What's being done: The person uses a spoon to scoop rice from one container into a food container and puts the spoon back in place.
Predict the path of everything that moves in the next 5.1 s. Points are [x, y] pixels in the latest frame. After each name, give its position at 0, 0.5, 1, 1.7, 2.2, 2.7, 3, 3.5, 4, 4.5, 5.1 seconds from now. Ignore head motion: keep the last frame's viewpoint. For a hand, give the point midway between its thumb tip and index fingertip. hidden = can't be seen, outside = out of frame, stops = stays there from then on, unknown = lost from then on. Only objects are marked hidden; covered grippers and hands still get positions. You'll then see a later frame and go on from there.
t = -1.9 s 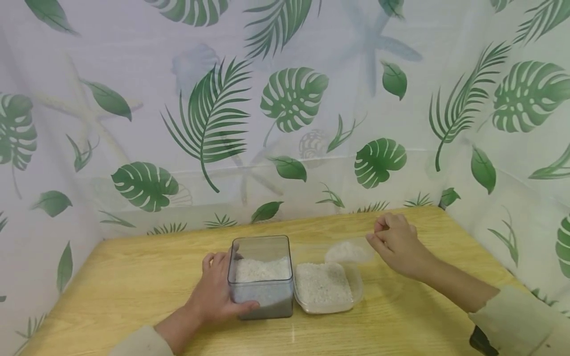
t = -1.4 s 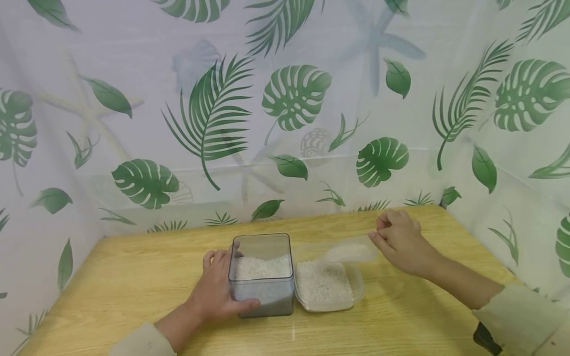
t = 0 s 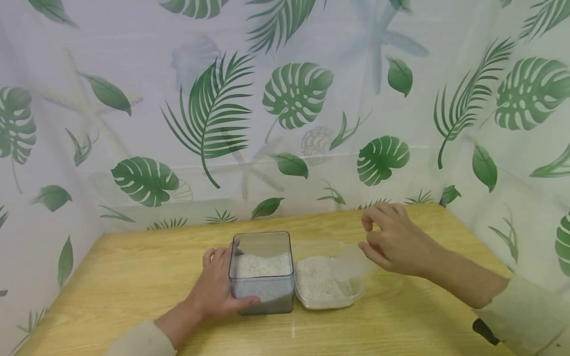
translucent plastic scoop: [351, 264] [322, 230] [285, 243] [258, 253] [259, 257] [257, 261] [256, 262] [257, 264] stops
right hand: [372, 242] [352, 219] [313, 226] [281, 231] [283, 238] [282, 243] [279, 246] [280, 246] [283, 245] [287, 247] [290, 252]

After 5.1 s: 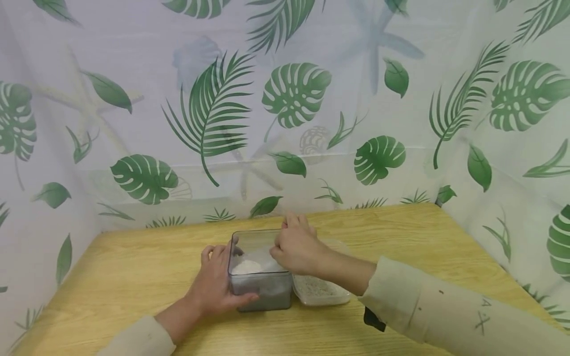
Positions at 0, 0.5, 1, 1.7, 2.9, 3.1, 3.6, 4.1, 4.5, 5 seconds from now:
translucent plastic scoop: [256, 262] [262, 256] [270, 246] [303, 231] [363, 245] [365, 244] [365, 244] [366, 245] [367, 248] [365, 259]
right hand: [287, 248] [297, 241] [308, 233] [337, 224] [393, 237] [394, 236] [395, 236] [397, 236] [397, 238] [392, 241]

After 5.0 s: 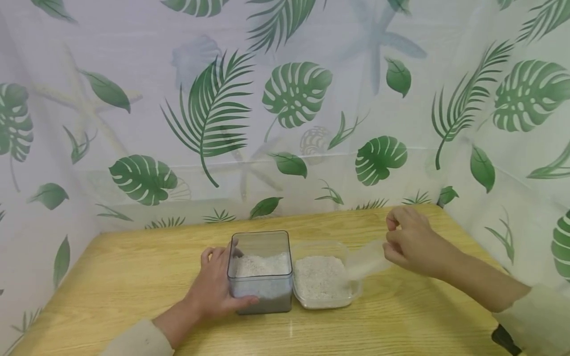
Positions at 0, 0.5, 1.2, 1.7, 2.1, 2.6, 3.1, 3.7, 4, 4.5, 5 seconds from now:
translucent plastic scoop: [366, 261] [356, 256] [279, 243] [261, 248] [254, 260] [253, 265] stops
right hand: [393, 243] [382, 236] [317, 231] [290, 228] [284, 241] [282, 248] stops

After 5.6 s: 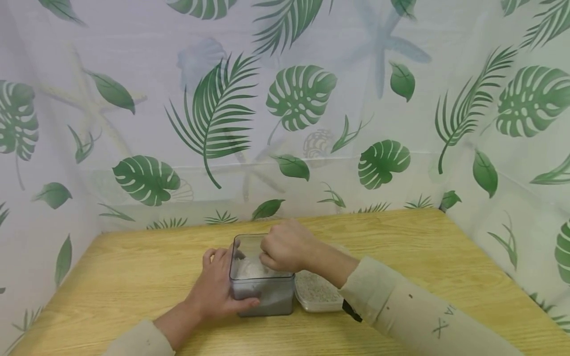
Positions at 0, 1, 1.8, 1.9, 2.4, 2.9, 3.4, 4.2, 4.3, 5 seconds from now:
translucent plastic scoop: [253, 268] [261, 264] [266, 257] [268, 254] [284, 244] [314, 235] [335, 249] [327, 265] [328, 266] [336, 259]
right hand: [282, 248] [293, 244] [304, 234] [306, 233] [319, 228] [345, 223] [363, 236] [356, 247] [356, 247] [357, 236]

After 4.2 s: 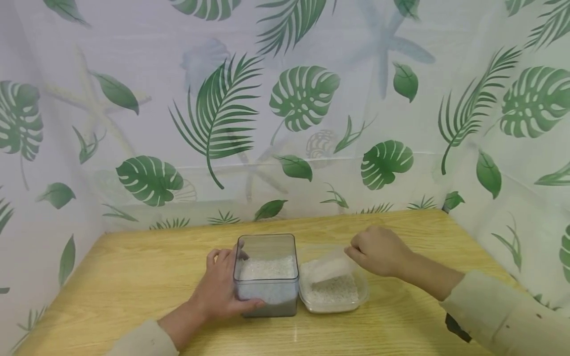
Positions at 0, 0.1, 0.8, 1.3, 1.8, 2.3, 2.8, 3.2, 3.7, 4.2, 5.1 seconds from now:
translucent plastic scoop: [330, 266] [331, 267] [340, 260] [297, 232] [267, 260] [259, 268] [260, 270] [258, 267] [260, 267] [261, 261] [274, 251]
right hand: [359, 247] [359, 247] [360, 236] [328, 219] [297, 242] [289, 251] [287, 254] [287, 252] [288, 249] [294, 246] [311, 236]

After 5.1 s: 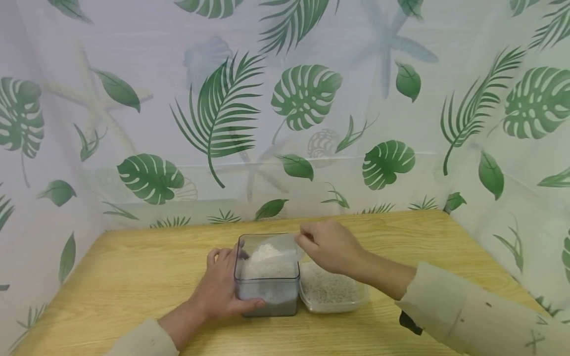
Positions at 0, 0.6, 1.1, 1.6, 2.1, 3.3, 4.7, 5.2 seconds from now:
translucent plastic scoop: [275, 250] [295, 246] [321, 240] [355, 257] [370, 269] [331, 230] [257, 264] [256, 267]
right hand: [312, 235] [332, 235] [356, 231] [383, 244] [396, 253] [362, 219] [282, 248] [283, 251]

